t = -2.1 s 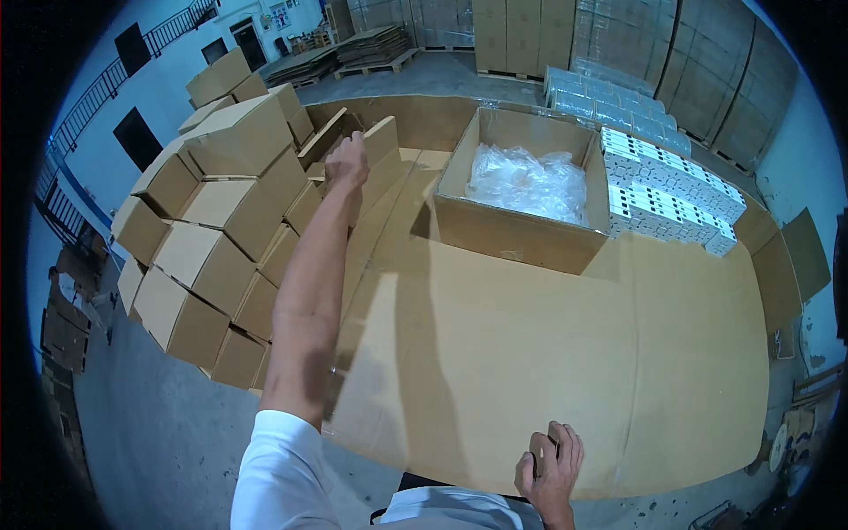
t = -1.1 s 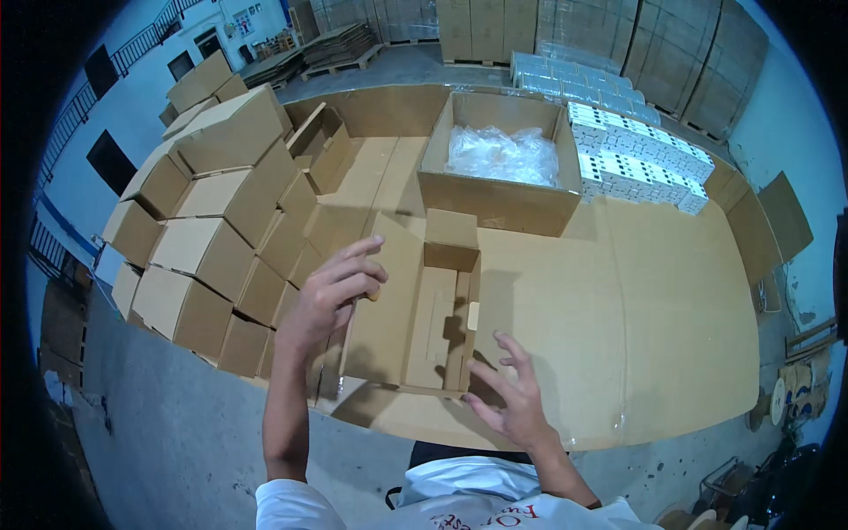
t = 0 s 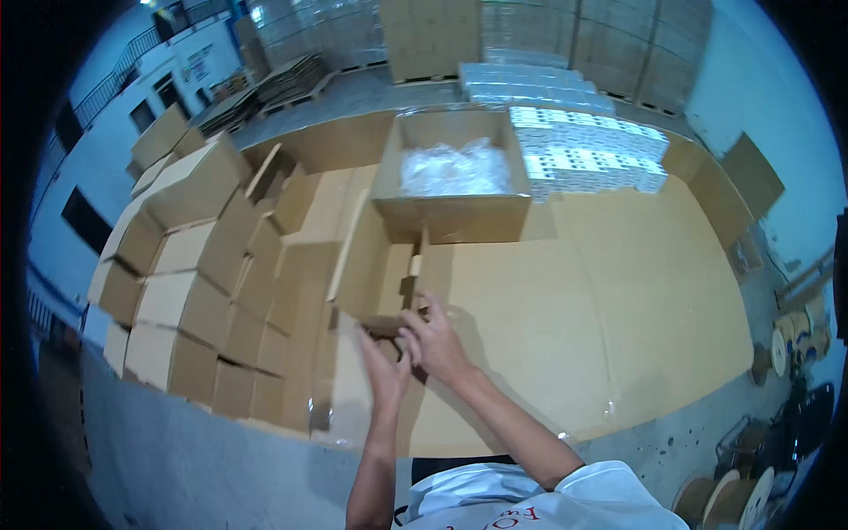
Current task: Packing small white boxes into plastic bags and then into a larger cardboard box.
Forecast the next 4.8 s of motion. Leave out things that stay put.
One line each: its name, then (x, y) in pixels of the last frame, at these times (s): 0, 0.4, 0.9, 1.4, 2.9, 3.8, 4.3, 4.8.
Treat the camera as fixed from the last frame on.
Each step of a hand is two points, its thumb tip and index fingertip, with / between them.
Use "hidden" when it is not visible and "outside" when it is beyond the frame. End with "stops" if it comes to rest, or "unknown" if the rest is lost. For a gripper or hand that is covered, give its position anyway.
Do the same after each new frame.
small white product box: hidden hidden hidden hidden (537, 279) (494, 315) stops
left hand: (410, 345)/(357, 322) (494, 401)/(479, 367) (571, 371)/(570, 349) (575, 320)/(576, 301) (530, 278)/(538, 283) (485, 338)/(474, 308) (475, 373)/(481, 353) (438, 131)/(441, 129)
right hand: (406, 331)/(406, 314) (541, 387)/(551, 348) (642, 323)/(644, 302) (641, 142)/(641, 128) (578, 286)/(571, 268) (519, 338)/(527, 311) (544, 366)/(550, 337) (560, 311)/(561, 290)

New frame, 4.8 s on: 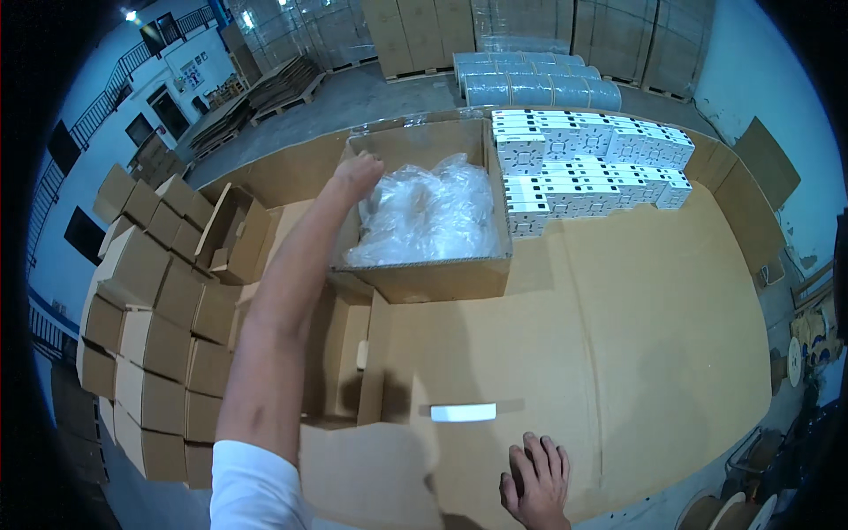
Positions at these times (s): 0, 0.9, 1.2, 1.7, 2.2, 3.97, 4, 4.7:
small white product box: (462, 413) (462, 413) (462, 413) (462, 413) (462, 413) (460, 451) (460, 453) (453, 477)
clear plastic bag: hidden (260, 446) outside outside outside outside outside outside
left hand: (364, 183)/(370, 177) (231, 461)/(225, 453) outside outside outside outside stops
right hand: (508, 478)/(515, 452) outside outside outside outside outside outside outside

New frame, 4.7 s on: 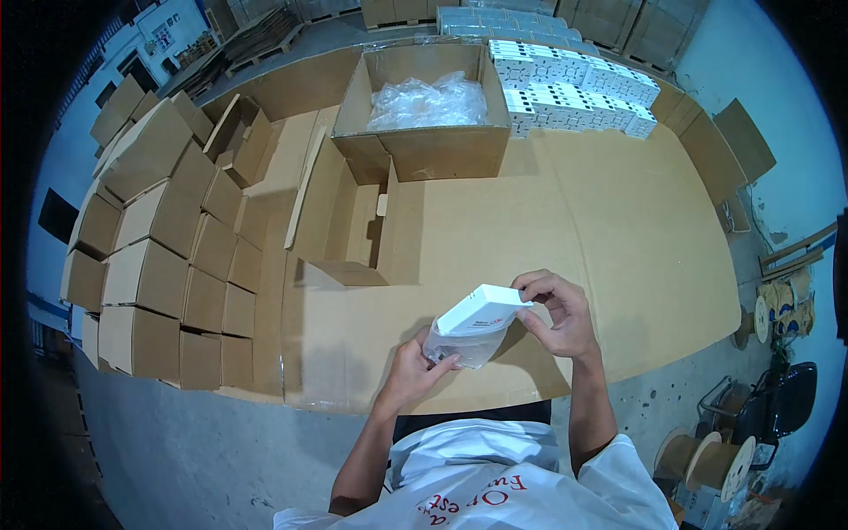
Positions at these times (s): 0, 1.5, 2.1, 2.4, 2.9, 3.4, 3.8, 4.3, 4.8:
small white product box: (477, 315) (484, 282) (473, 287) (473, 297) (481, 300) (476, 303) (477, 301) (477, 333) (470, 308)
clear plastic bag: (465, 341) (495, 312) (494, 309) (491, 309) (496, 310) (492, 309) (490, 305) (487, 339) (477, 312)
left hand: (457, 357)/(450, 331) (468, 300)/(458, 279) (459, 294)/(443, 270) (458, 295)/(443, 272) (462, 307)/(449, 287) (455, 309)/(439, 288) (476, 322)/(469, 290) (469, 368)/(476, 358) (451, 300)/(456, 309)
right hand: (518, 314)/(522, 300) (508, 306)/(525, 268) (521, 292)/(513, 276) (528, 287)/(512, 280) (534, 291)/(520, 282) (528, 301)/(519, 277) (504, 322)/(507, 288) (514, 361)/(509, 356) (510, 311)/(505, 300)

